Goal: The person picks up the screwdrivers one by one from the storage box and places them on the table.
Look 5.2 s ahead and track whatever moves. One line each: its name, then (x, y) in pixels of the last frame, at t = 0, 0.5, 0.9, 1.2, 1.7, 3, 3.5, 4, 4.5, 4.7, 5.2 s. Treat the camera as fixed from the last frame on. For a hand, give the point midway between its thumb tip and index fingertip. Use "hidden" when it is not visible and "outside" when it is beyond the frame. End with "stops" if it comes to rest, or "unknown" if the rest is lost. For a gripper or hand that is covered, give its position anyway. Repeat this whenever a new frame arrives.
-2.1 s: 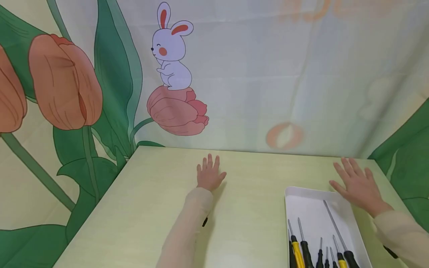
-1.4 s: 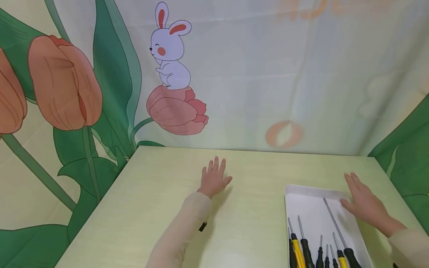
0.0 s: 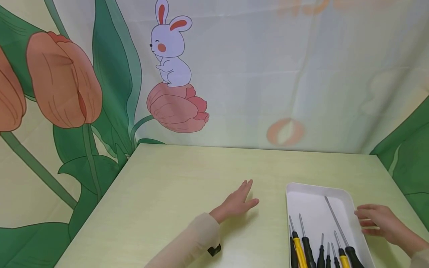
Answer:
left hand: (245, 183) (256, 190) (264, 196) (270, 200) (279, 210) (283, 231) (284, 238) (283, 238) (284, 236) (285, 236) (286, 241)
right hand: (335, 202) (333, 206) (333, 207) (333, 208) (334, 210) stops

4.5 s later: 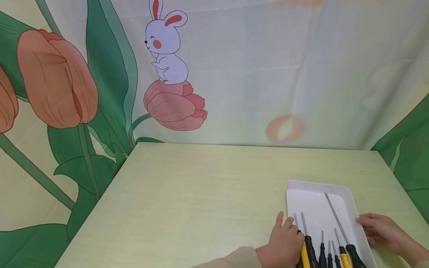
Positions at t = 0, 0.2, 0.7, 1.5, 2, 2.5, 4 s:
small black screwdriver: hidden hidden hidden hidden hidden (305, 237) (292, 218)
left hand: (284, 233) (284, 233) (286, 239) (288, 236) (290, 236) (289, 233) (276, 209)

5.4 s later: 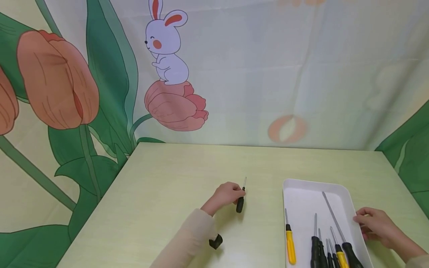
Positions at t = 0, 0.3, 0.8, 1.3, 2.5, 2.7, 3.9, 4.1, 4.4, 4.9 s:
small black screwdriver: (242, 197) (234, 196) (224, 195) (214, 192) (201, 193) stops
left hand: (235, 189) (230, 187) (220, 186) (211, 183) (198, 185) (197, 185) (197, 184) (197, 181) (199, 177) (203, 176)

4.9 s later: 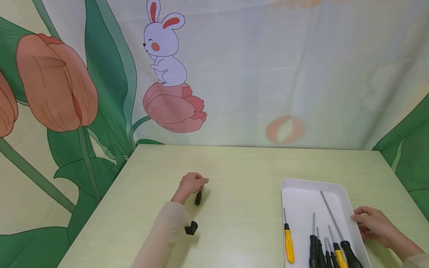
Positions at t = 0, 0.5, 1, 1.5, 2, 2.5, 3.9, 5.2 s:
left hand: (202, 177) (212, 177) (222, 179) (231, 182) (242, 189) (252, 198) (277, 217) (280, 230)

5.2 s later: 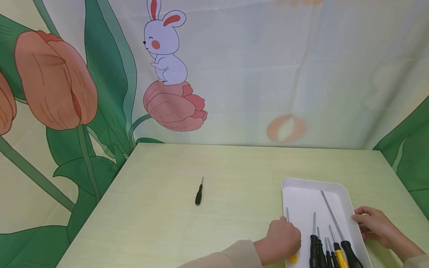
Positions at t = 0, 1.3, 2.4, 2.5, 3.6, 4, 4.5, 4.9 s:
yellow-handled screwdriver: (291, 235) (294, 233) (296, 237) (296, 236) (298, 235) (297, 231) (289, 224) (280, 218)
left hand: (280, 230) (280, 221) (284, 224) (283, 224) (285, 223) (283, 220) (277, 213) (269, 209)

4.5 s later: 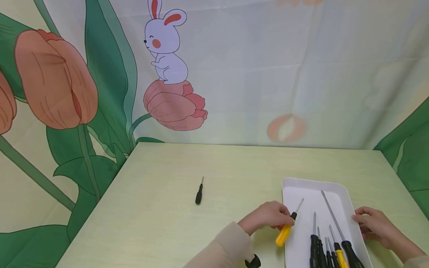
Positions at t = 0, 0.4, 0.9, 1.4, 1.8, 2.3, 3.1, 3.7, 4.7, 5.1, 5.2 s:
yellow-handled screwdriver: (290, 223) (280, 217) (269, 212) (258, 206) (253, 203) (243, 199) (228, 193) (221, 191) (212, 189) stops
left hand: (278, 213) (270, 208) (260, 203) (251, 198) (245, 195) (237, 190) (224, 187) (217, 184) (208, 181) stops

